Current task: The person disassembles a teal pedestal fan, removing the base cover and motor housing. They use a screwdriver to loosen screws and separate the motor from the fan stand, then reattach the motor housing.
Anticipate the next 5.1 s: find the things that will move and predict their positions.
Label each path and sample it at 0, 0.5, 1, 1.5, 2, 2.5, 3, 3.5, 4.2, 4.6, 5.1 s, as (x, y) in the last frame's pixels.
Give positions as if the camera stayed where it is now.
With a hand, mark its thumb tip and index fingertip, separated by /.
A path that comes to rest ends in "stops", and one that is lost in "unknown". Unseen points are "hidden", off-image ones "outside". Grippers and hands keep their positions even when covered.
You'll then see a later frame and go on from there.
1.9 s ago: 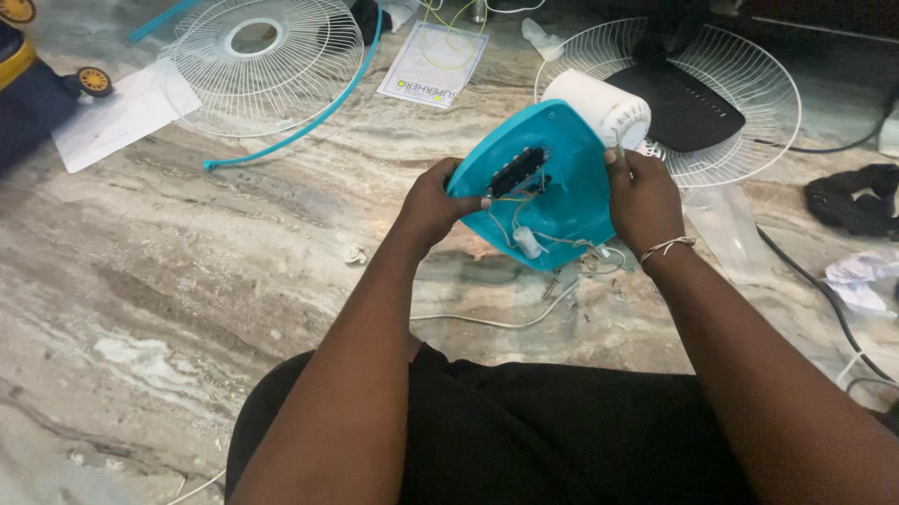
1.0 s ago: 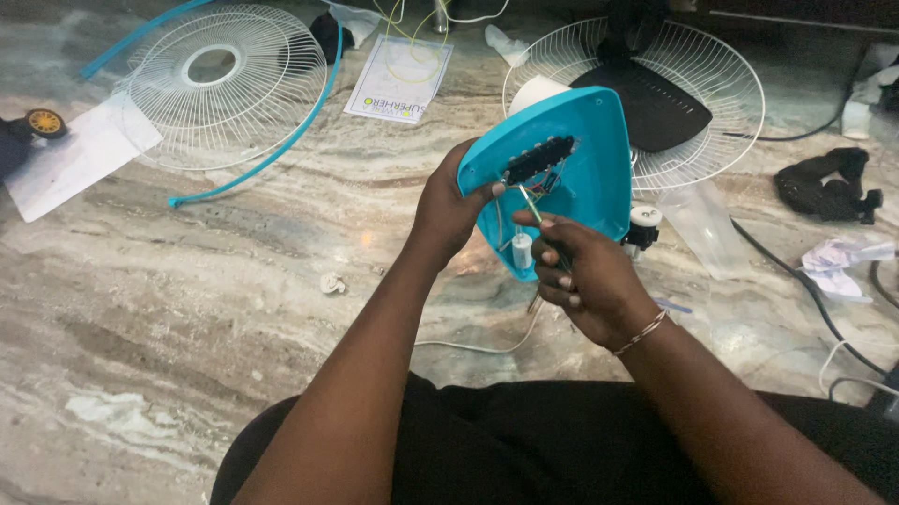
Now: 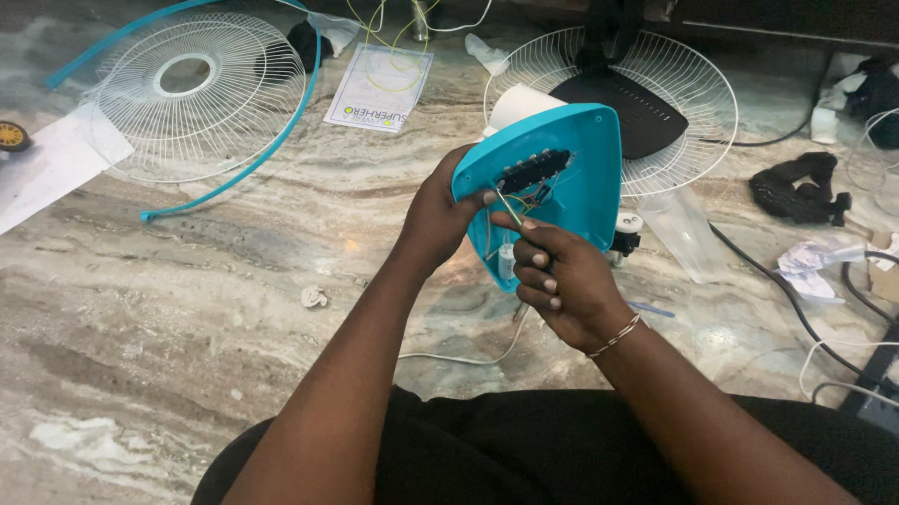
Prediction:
teal fan base with stand: (545, 187) (545, 185) (550, 193) (555, 205) (557, 214) (554, 217) (547, 219) (548, 217) (554, 223) stops
green screwdriver: (518, 220) (522, 225) (521, 213) (514, 239) (508, 261) (504, 262) (516, 258) (519, 286) (545, 259) (543, 258) (538, 256)
black switch block with white buttons: (532, 173) (532, 171) (537, 180) (541, 195) (544, 204) (542, 212) (535, 215) (536, 213) (543, 217) stops
left hand: (496, 198)/(485, 147) (495, 197)/(482, 147) (498, 205)/(489, 153) (498, 216)/(491, 164) (498, 224)/(495, 174) (501, 229)/(498, 191) (491, 228)/(489, 194) (482, 222)/(486, 199) (484, 229)/(494, 203) (485, 232)/(494, 208) (483, 233)/(493, 211)
right hand: (531, 229)/(496, 222) (540, 223)/(495, 218) (529, 219)/(501, 221) (523, 256)/(521, 252) (514, 224)/(503, 239) (500, 262)/(499, 254) (507, 266)/(507, 253) (511, 263)/(499, 266) (508, 238)/(503, 249) (502, 239)/(512, 246) (505, 244)/(505, 247)

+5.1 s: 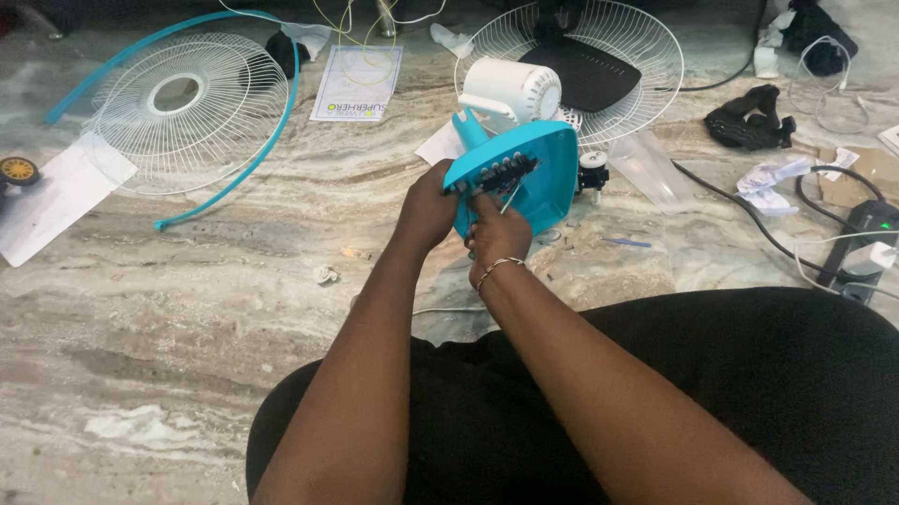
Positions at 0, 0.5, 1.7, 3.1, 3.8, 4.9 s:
green screwdriver: (507, 203) (508, 206) (506, 197) (505, 207) (506, 210) (498, 228)
right hand: (477, 196)/(478, 201) (472, 187)/(487, 192) (470, 184)/(486, 184) (472, 187)/(487, 194) (468, 190)/(492, 196) (472, 214)/(480, 215)

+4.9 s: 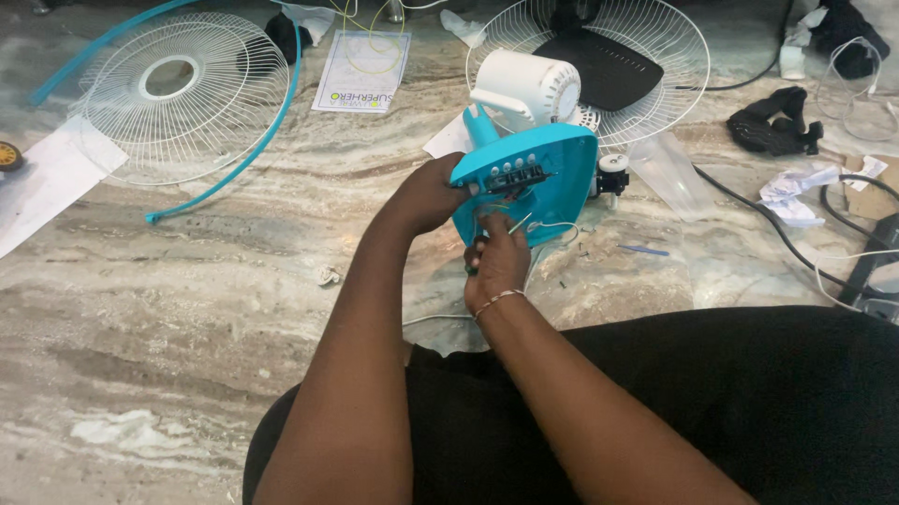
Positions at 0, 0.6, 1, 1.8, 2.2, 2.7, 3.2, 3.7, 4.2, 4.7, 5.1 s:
teal fan base with stand: (528, 177) (500, 181) (503, 175) (560, 188) (569, 170) (580, 189) (535, 177) (509, 161) (523, 188) (539, 190) (535, 188)
green screwdriver: (514, 229) (451, 258) (479, 251) hidden hidden hidden (583, 241) (573, 229) (559, 221) (563, 216) (585, 229)
black switch block with white buttons: (515, 178) (489, 178) (493, 172) (561, 200) (588, 210) (575, 209) (565, 203) (555, 198) (534, 193) (533, 199) (529, 184)
left hand: (476, 192)/(475, 177) (445, 202)/(440, 175) (453, 184)/(447, 165) (534, 232)/(522, 190) (566, 233)/(552, 157) (531, 213)/(532, 167) (480, 198)/(476, 164) (454, 194)/(431, 151) (471, 208)/(469, 160) (521, 224)/(496, 186) (508, 204)/(490, 179)
right hand: (487, 214)/(495, 215) (411, 271)/(416, 271) (452, 267)/(455, 277) (562, 193)/(552, 199) (588, 178)/(580, 192) (581, 197)/(576, 205) (568, 209)/(573, 213) (564, 201)/(565, 202) (534, 200)/(537, 201) (534, 199)/(539, 211) (580, 224)/(576, 230)

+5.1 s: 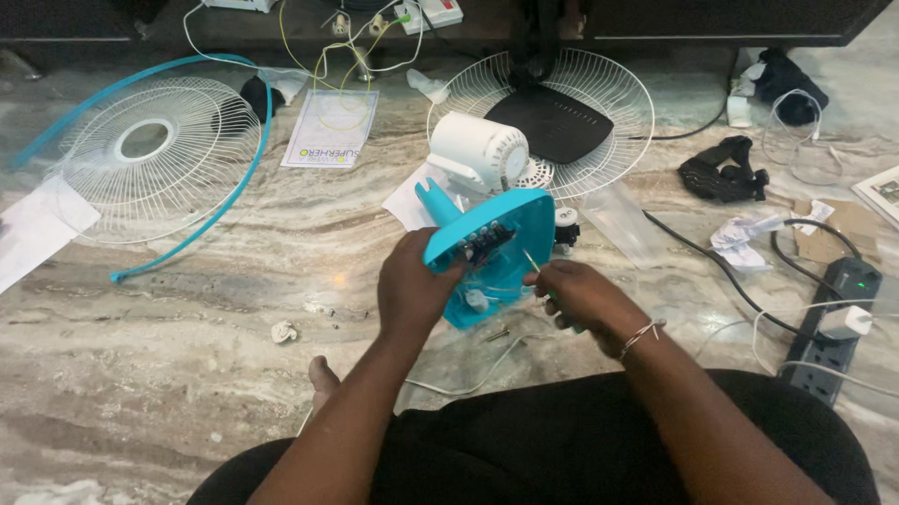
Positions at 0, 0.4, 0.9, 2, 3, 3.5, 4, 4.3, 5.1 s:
teal fan base with stand: (490, 248) (479, 248) (484, 249) (400, 256) (477, 259) (498, 262) (573, 275) (592, 281) (637, 284)
green screwdriver: (545, 283) (569, 276) (574, 290) hidden hidden hidden hidden hidden hidden
black switch block with white buttons: (485, 244) (473, 241) (479, 244) (385, 259) (484, 262) (504, 269) (590, 250) (608, 259) (648, 264)
fan motor with white bracket: (563, 229) (563, 229) (558, 229) (524, 219) (523, 209) (523, 201) stops
left hand: (465, 264)/(447, 240) (449, 258)/(433, 235) (454, 260)/(438, 237) (362, 257)/(334, 216) (457, 281)/(435, 246) (484, 285)/(454, 260) (470, 253)/(472, 271) (437, 248)/(427, 242) (471, 266)/(459, 255)
right hand: (539, 279)/(537, 283) (580, 281)/(569, 274) (562, 237)/(558, 238) (537, 246)/(550, 203) (513, 256)/(499, 218) (548, 250)/(529, 217) (632, 220)/(608, 216) (643, 220)/(628, 218) (721, 201)/(689, 181)

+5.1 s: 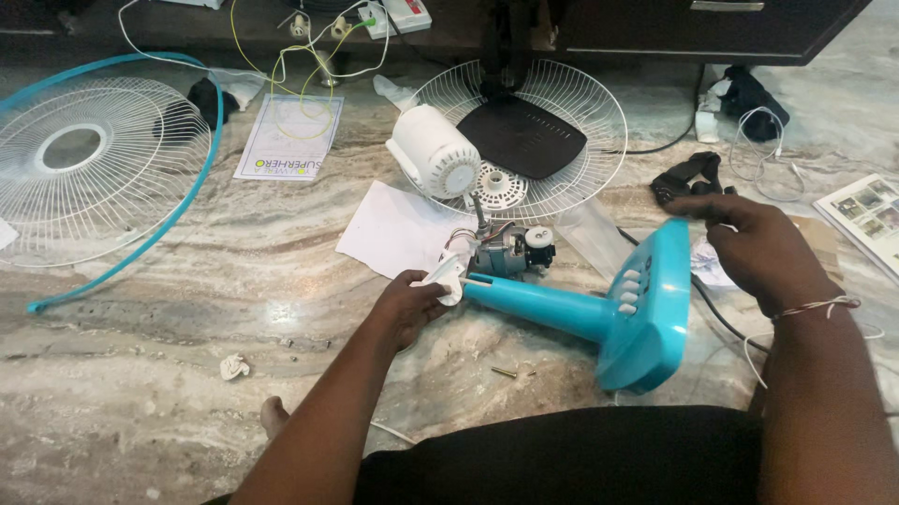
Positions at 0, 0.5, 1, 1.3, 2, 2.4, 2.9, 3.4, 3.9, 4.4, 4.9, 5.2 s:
teal fan base with stand: (618, 311) (618, 321) (622, 312) (654, 313) (684, 321) (689, 323) (692, 321) (671, 298) (652, 289) (641, 300) stops
black switch block with white buttons: (629, 292) (626, 304) (626, 297) (674, 294) (705, 314) (708, 310) (709, 306) (695, 278) (672, 250) (658, 263) (654, 261) (643, 262)
fan motor with white bracket: (499, 252) (499, 260) (477, 262) (473, 263) (495, 278) (495, 272) (494, 271) (490, 271) (479, 273) (488, 274) stops
left hand: (445, 289)/(432, 275) (445, 291)/(428, 274) (447, 283)/(445, 267) (452, 272)/(453, 253) (466, 295)/(471, 263) (480, 290)/(478, 259) (489, 284)/(488, 260) (485, 278)/(486, 267) (478, 261)/(481, 258) (466, 252)/(477, 256) (463, 259)/(470, 257) (459, 257)/(471, 260)
right hand: (706, 232)/(673, 210) (461, 339)/(462, 314) (501, 314)/(496, 276) (518, 312)/(516, 263) (538, 337)/(534, 281) (541, 334)/(536, 281) (543, 329)/(540, 278) (537, 311)/(534, 269) (527, 286)/(528, 252) (525, 287)/(516, 258) (519, 284)/(512, 255) (506, 294)/(495, 263)

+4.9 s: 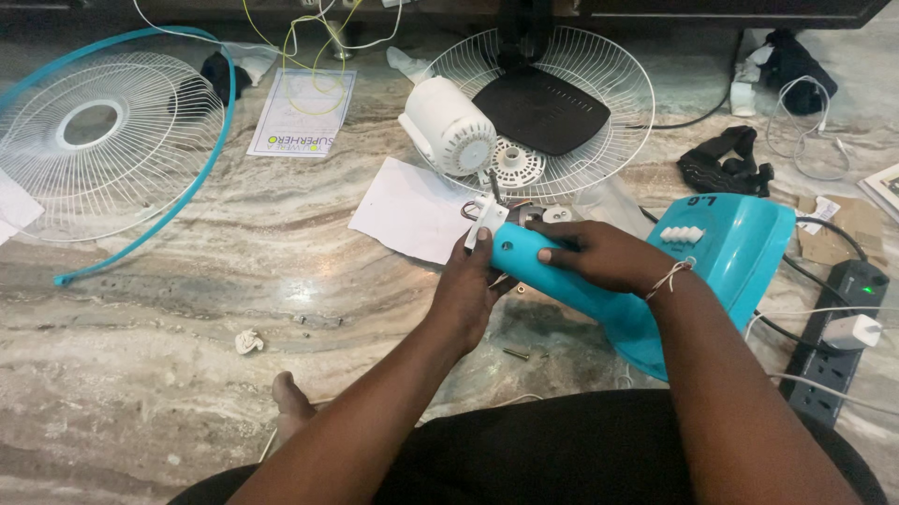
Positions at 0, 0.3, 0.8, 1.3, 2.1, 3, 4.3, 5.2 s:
teal fan base with stand: (667, 278) (661, 278) (657, 273) (652, 270) (645, 267) (636, 279) (643, 272) (645, 275)
black switch block with white buttons: (681, 234) (670, 236) (662, 231) (655, 229) (647, 227) stops
metal bolt: (515, 353) (515, 353) (515, 353) (515, 353) (515, 353) hidden (496, 248) (496, 250)
left hand: (484, 230)/(491, 230) (480, 228)/(492, 233) (464, 233)/(489, 238) (464, 234)/(479, 250) (464, 238)/(479, 258) (460, 238)/(475, 257) (459, 239)/(476, 259) (463, 229)/(479, 255)
right hand: (541, 256)/(534, 229) (527, 266)/(517, 236) (535, 259)/(523, 231) (531, 257)/(519, 233) (528, 258)/(519, 238) (516, 351)/(520, 347) (503, 250)/(496, 220) (504, 292)/(501, 239)

